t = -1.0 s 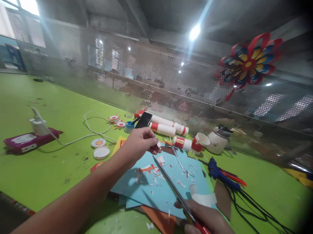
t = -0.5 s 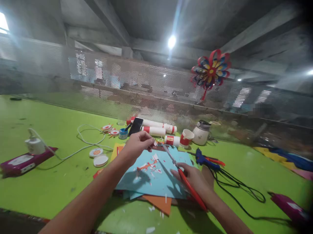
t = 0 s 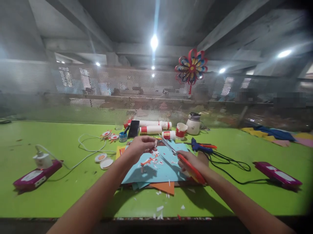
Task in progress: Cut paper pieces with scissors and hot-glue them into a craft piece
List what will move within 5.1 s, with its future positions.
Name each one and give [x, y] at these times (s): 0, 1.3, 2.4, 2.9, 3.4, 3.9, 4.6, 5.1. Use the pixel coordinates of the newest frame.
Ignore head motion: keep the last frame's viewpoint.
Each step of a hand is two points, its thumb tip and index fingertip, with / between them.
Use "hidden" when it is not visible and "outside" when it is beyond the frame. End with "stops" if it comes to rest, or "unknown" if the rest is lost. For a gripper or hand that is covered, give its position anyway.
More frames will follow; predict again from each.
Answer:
large scissors with red and yellow handles: [177, 153] [170, 158] [170, 156] stops
small white paper piece: [156, 142] [137, 139] [136, 138] [136, 138] [146, 151] hidden hidden hidden
small red paper piece: hidden hidden hidden [145, 168] [154, 162] [155, 160] [139, 138] [117, 136]
left hand: [158, 145]/[157, 143] [139, 139]/[139, 140] [139, 140]/[138, 138] [139, 140]/[139, 139] [151, 154]/[151, 153] [157, 159]/[154, 163] [143, 141]/[140, 143] [122, 139]/[118, 139]
right hand: [172, 157]/[171, 154] [163, 161]/[163, 156] [144, 169]/[147, 170] [151, 168]/[150, 173] [155, 162]/[156, 164] [158, 160]/[158, 162] [161, 146]/[161, 148] [174, 160]/[176, 160]

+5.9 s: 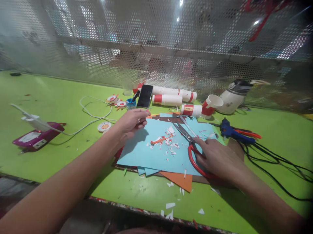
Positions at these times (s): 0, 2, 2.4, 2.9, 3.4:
large scissors with red and yellow handles: [193, 142] [197, 147] [202, 138] [209, 139] [223, 127]
small red paper piece: [149, 116] [155, 132] [157, 130] [158, 123] [162, 121]
left hand: [152, 113]/[145, 116] [158, 135]/[155, 138] [160, 132]/[158, 134] [162, 125]/[159, 127] [164, 121]/[163, 124]
right hand: [199, 150]/[196, 143] [207, 159]/[197, 151] [207, 152]/[202, 147] [208, 152]/[210, 157] [220, 148]/[209, 132]

